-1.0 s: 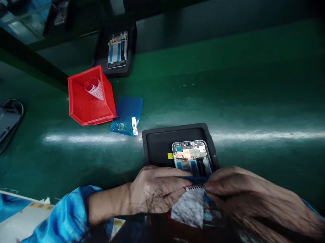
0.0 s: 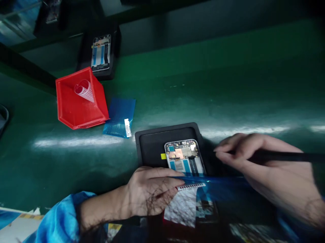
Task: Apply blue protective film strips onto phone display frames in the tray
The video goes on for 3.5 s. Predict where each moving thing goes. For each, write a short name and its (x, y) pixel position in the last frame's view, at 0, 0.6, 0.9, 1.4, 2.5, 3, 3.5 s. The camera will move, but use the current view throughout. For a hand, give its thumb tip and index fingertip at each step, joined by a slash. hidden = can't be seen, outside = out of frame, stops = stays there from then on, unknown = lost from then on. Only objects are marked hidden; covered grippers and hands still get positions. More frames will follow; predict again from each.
black tweezers: (269, 156) (258, 151) (260, 153) (262, 170) (278, 222) (283, 216) (287, 210)
left hand: (175, 189)/(183, 183) (173, 187)/(183, 184) (174, 187)/(183, 183) (173, 187)/(182, 183) (178, 182)/(183, 180) stops
right hand: (217, 154)/(242, 168) (208, 150)/(226, 160) (206, 150)/(224, 161) (207, 156)/(219, 168) (233, 209)/(242, 223) unknown

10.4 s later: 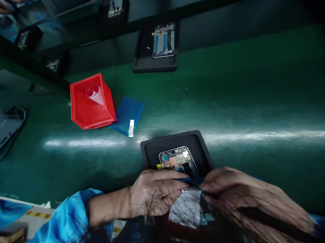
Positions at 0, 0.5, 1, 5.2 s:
left hand: (179, 189)/(187, 187) (180, 189)/(187, 186) (182, 190)/(187, 186) (181, 183)/(186, 180)

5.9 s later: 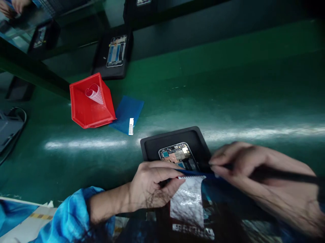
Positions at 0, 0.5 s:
black tweezers: (267, 173) (230, 143)
right hand: (211, 164)/(233, 179) (190, 143)/(202, 150)

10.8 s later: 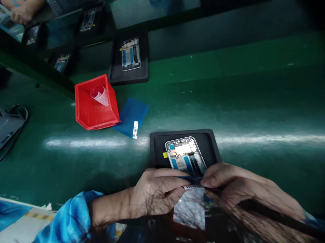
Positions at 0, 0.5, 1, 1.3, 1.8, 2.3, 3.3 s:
blue film sheet with white backing strip: (194, 198) (194, 198) (195, 198) (199, 196) (199, 193) (199, 193) (196, 196)
black tweezers: (255, 216) (254, 215) (261, 205) (261, 149) (255, 148) (255, 152) (263, 224)

